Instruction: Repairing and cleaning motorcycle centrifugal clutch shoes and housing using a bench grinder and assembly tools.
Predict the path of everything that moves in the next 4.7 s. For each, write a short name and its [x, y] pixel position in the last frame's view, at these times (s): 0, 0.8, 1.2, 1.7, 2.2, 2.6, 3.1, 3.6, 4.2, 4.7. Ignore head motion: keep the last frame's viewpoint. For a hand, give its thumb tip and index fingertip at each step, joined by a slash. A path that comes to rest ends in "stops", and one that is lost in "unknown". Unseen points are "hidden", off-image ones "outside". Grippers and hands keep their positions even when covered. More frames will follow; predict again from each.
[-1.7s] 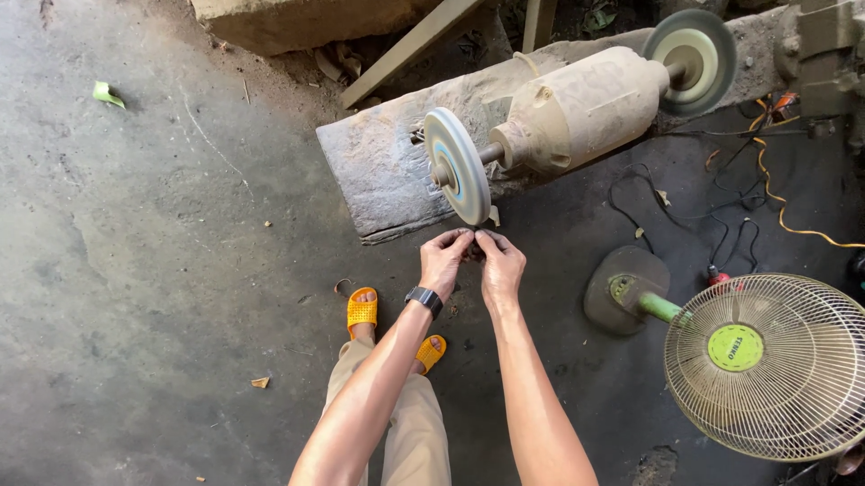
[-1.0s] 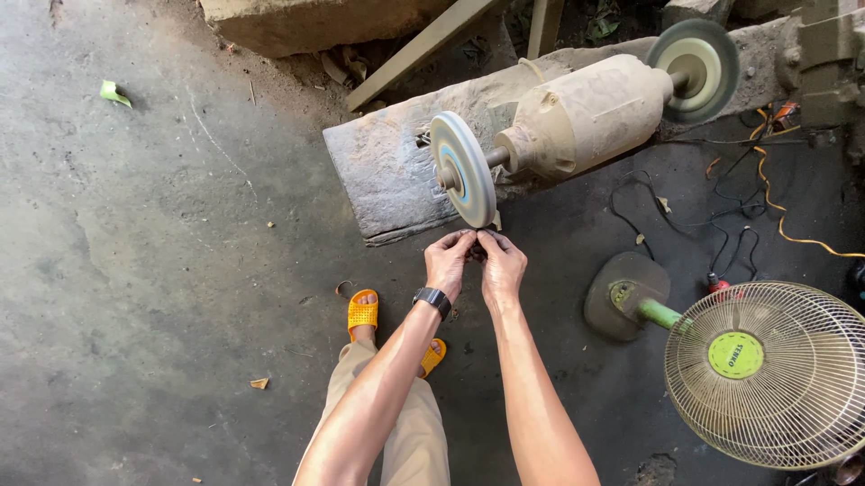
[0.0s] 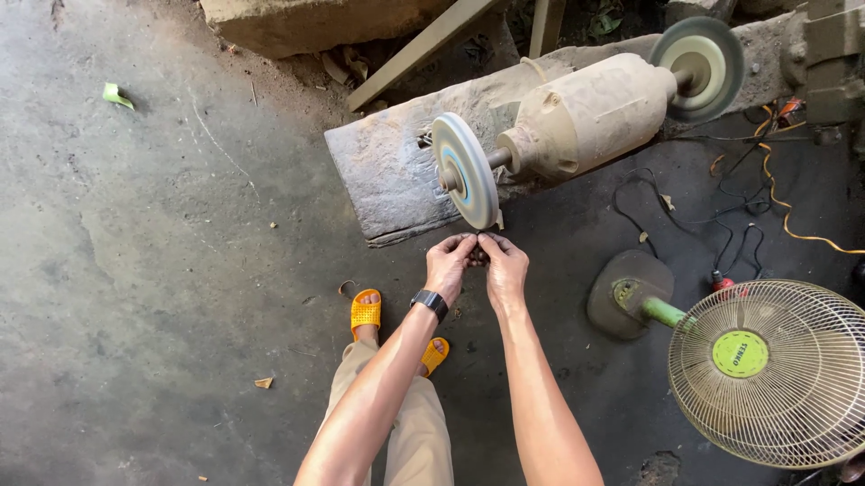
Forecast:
small dark clutch parts: [478, 244] [477, 251] [480, 248] [480, 244] [479, 250] [478, 245] [478, 247] [482, 249] [480, 247] [433, 293]
left hand: [471, 236]/[475, 236] [469, 243]/[473, 240] [473, 242]/[476, 240] [472, 233]/[475, 231] [472, 242]/[475, 239] [472, 236]/[476, 235] [470, 235]/[474, 233] [476, 241]/[479, 239] [472, 238]/[478, 239] [428, 284]/[436, 281]
right hand: [484, 236]/[480, 235] [483, 246]/[479, 243] [487, 242]/[483, 240] [486, 233]/[481, 233] [485, 245]/[481, 243] [484, 235]/[480, 234] [485, 238]/[480, 236] [490, 241]/[487, 237] [488, 237]/[484, 236] [541, 188]/[551, 173]

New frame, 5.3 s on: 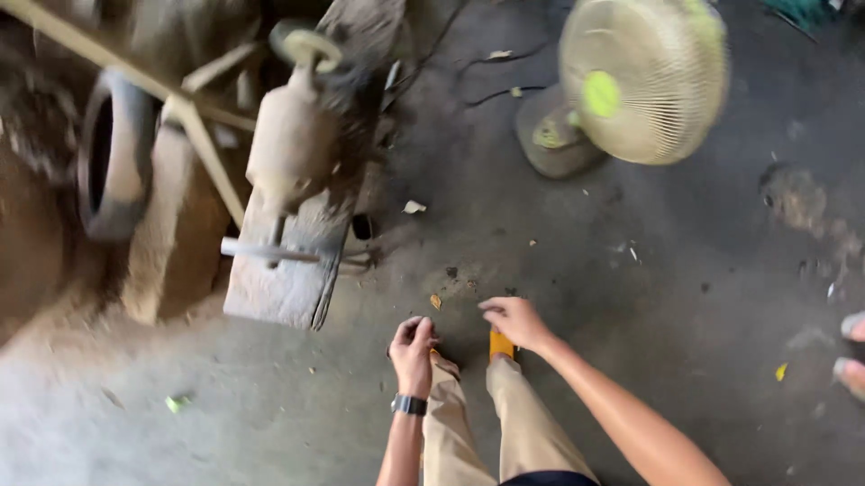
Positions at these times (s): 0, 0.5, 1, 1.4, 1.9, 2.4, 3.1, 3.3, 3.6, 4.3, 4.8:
small dark clutch parts: [422, 333] [708, 324] outside outside outside outside outside outside outside outside outside
left hand: [423, 322]/[424, 318] [696, 297]/[691, 298] outside outside outside outside outside outside outside outside outside
right hand: [487, 315]/[481, 307] [728, 338]/[725, 320] outside outside outside outside outside outside outside outside outside

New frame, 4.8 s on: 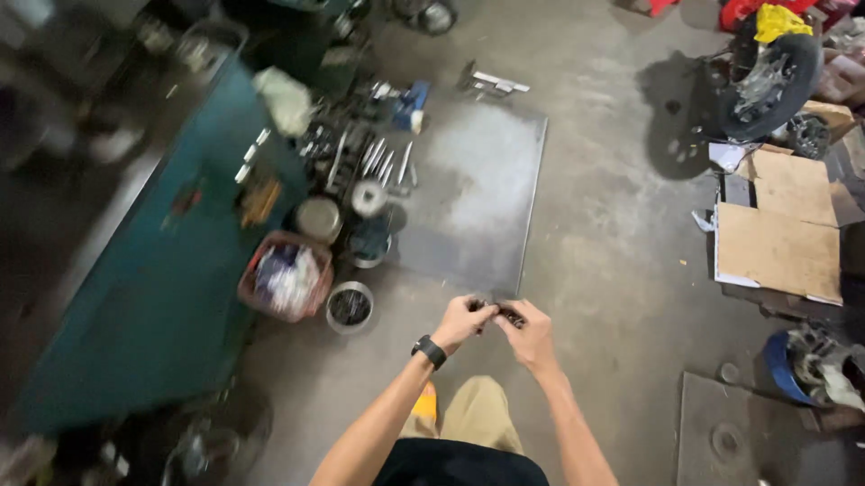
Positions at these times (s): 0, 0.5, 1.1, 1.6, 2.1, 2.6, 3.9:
small dark clutch parts: [500, 313] [572, 75] outside outside outside outside outside
left hand: [495, 308]/[490, 312] [562, 69]/[564, 62] outside outside outside outside outside
right hand: [498, 318]/[501, 304] [568, 86]/[564, 82] outside outside outside outside outside

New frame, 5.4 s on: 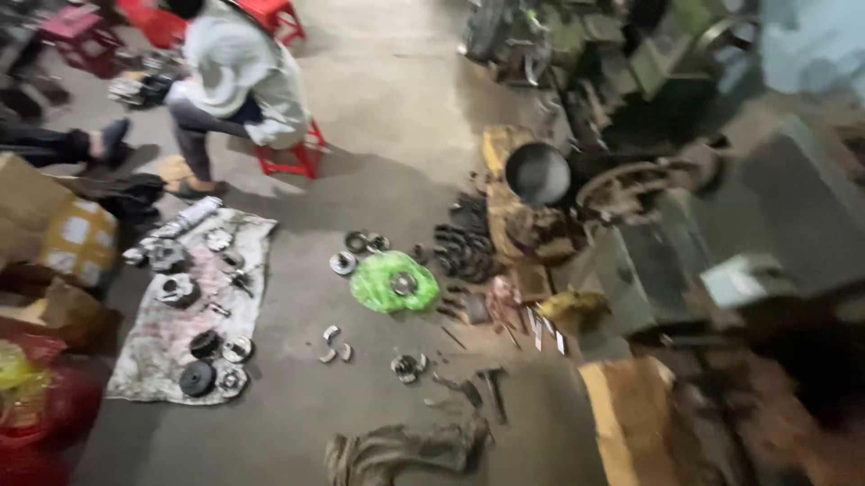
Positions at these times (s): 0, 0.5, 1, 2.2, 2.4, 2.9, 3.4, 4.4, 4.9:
grey-brown cloth rag: [406, 452] [414, 440] [414, 444] [410, 425] [415, 447] [408, 439] stops
round centrifugal clutch assembly with shoes: [407, 366] [407, 366] [407, 366] [407, 366] [407, 366] [407, 366] [407, 366] [407, 361] [398, 381]

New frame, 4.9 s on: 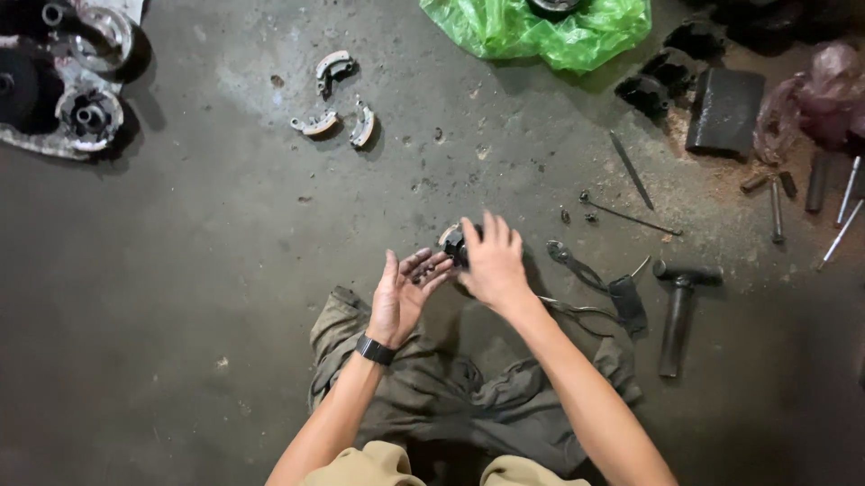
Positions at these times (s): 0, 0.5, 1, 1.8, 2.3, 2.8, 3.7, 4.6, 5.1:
small dark clutch parts: [424, 271] [444, 283] hidden hidden hidden hidden hidden hidden hidden
left hand: [387, 252]/[428, 252] [412, 257]/[451, 260] [412, 246]/[414, 231] [478, 285]/[459, 224] [477, 285]/[460, 224] [478, 286]/[460, 225] [476, 283]/[460, 225] [480, 286]/[459, 224] [481, 288]/[456, 225]
right hand: [462, 278]/[466, 215] [460, 283]/[458, 270] [498, 246]/[502, 239] [492, 249]/[499, 244] [496, 257]/[496, 248] [488, 260]/[495, 252] [483, 260]/[493, 257] [509, 246]/[514, 220] [523, 240]/[520, 222]

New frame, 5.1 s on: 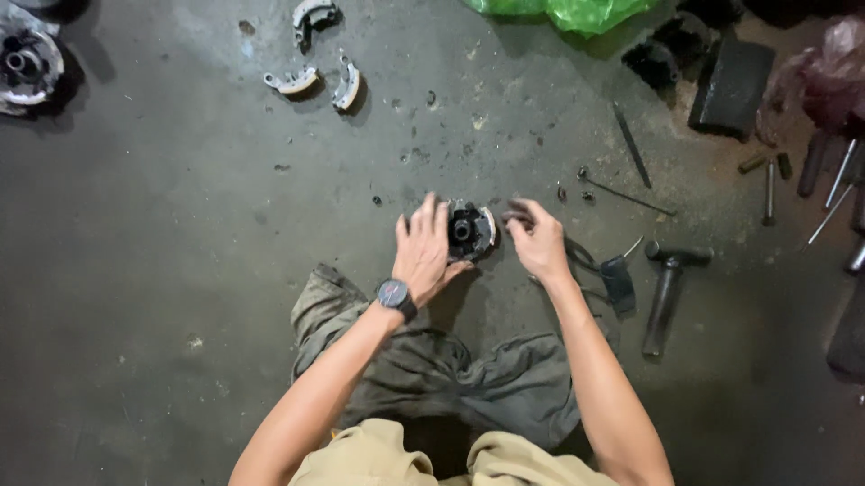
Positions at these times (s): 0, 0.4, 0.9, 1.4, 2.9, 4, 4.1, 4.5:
round centrifugal clutch assembly with shoes: [464, 231] [458, 241] [462, 242] [462, 242] [461, 242] [454, 246] [453, 245] [453, 232]
left hand: [469, 270]/[446, 204] [442, 258]/[414, 219] [428, 248]/[413, 213] [428, 222]/[431, 216] [462, 275]/[439, 218] [450, 282]/[425, 253] [438, 270]/[411, 240] [373, 193]/[373, 184]
right hand: [514, 221]/[511, 202] [499, 274]/[491, 265] [487, 224]/[512, 217] [499, 236]/[502, 222] [481, 238]/[483, 226] [498, 248]/[491, 237] [498, 264]/[491, 253] [501, 240]/[503, 232]

